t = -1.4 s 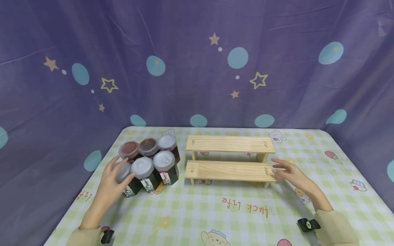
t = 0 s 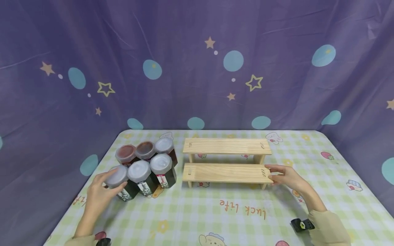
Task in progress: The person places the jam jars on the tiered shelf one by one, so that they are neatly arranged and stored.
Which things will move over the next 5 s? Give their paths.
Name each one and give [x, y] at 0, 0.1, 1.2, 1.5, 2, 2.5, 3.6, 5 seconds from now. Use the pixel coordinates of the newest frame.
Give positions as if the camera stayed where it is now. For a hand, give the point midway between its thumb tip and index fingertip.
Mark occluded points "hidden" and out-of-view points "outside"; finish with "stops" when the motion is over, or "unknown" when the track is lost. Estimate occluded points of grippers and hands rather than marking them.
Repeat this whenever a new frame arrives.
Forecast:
dark jam jar with white lid and purple-marked label: [121, 183] [121, 183] [110, 171] [108, 163] [112, 154] [128, 147] [178, 137] [233, 133]
left hand: [117, 176] [117, 176] [103, 163] [99, 155] [104, 146] [122, 138] [174, 128] [232, 125]

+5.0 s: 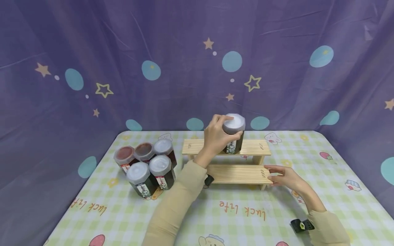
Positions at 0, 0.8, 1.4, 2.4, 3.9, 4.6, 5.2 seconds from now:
dark jam jar with white lid and purple-marked label: [233, 134] [250, 133] stops
left hand: [232, 126] [250, 124] [252, 125] [243, 128] [205, 158] [178, 161] [158, 165]

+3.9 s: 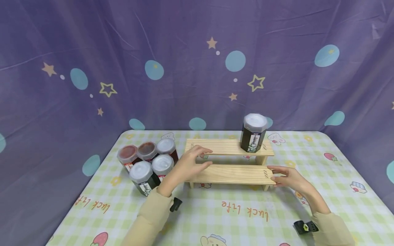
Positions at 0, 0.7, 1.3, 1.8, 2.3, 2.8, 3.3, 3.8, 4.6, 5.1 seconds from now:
left hand: [208, 158] [181, 161] [160, 164] [148, 168] [142, 172] [142, 172] [141, 174] [142, 174] [141, 173] [135, 171]

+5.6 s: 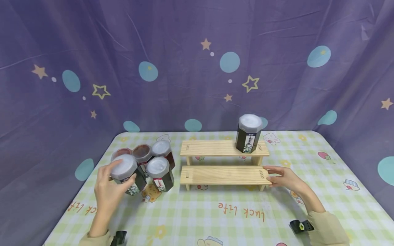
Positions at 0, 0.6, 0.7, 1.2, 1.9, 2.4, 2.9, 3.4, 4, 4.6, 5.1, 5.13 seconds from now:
dark jam jar with white lid and purple-marked label: [129, 175] [126, 163] [126, 162] [134, 153] [158, 145] [175, 142] [192, 139] [209, 138] [219, 136] [223, 134] stops
left hand: [122, 169] [120, 157] [121, 154] [129, 144] [155, 138] [172, 133] [190, 131] [207, 130] [218, 129] [222, 126] stops

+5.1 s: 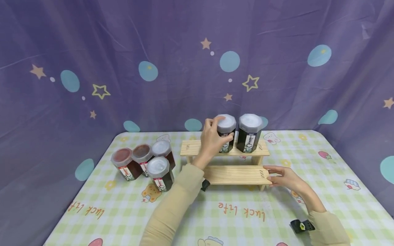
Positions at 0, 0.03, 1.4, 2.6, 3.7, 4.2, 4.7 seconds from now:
left hand: [224, 126] [224, 126] [211, 135] [180, 154] [161, 165] [157, 169] [157, 169]

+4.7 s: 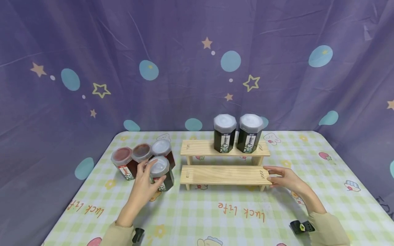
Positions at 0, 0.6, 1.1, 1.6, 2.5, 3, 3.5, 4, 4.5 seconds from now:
dark jam jar with white lid and red-marked label: [161, 174] [161, 174] [161, 174] [161, 174] [160, 172] [165, 165] [170, 156] [177, 147] [186, 140]
left hand: [156, 169] [157, 170] [157, 170] [157, 170] [157, 166] [162, 157] [167, 148] [175, 139] [185, 132]

